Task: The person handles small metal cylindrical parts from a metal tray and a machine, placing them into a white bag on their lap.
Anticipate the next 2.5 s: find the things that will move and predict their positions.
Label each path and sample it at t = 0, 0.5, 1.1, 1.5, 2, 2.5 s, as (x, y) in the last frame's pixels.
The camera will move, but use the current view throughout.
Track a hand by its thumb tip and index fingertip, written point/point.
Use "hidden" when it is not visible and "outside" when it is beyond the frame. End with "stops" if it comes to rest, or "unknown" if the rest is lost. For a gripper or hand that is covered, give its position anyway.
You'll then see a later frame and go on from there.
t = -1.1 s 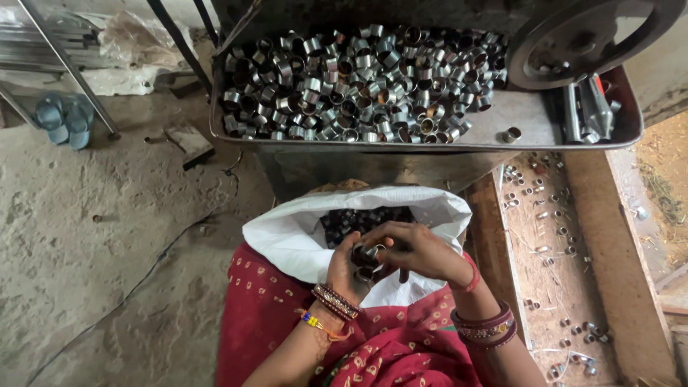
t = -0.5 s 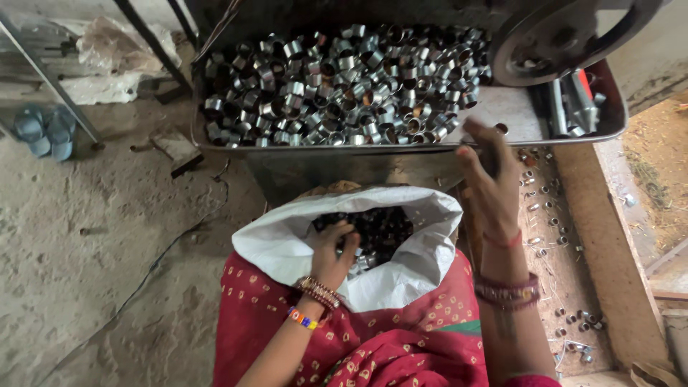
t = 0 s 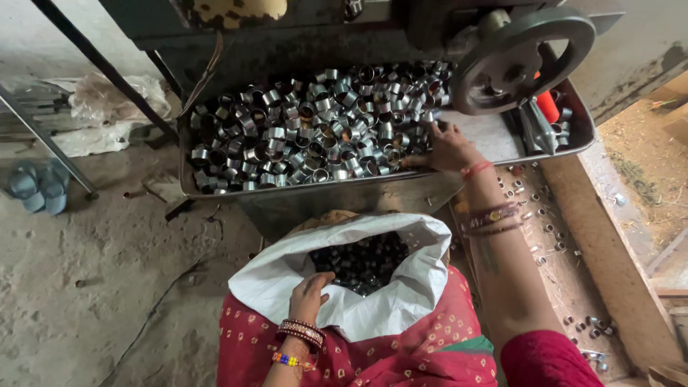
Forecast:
handful of small metal rings: (428, 131) (443, 146) (333, 295) (365, 287) (368, 278) (382, 285)
left hand: (321, 277)/(330, 274) (318, 277)/(326, 274) (323, 270)/(339, 265) (350, 279)/(364, 275) (359, 289)/(360, 265) (381, 300)/(381, 271)
right hand: (404, 161)/(429, 115) (448, 148)/(456, 123) (330, 309)/(324, 283) (369, 276)/(369, 267) (395, 263)/(393, 260) (382, 281)/(379, 275)

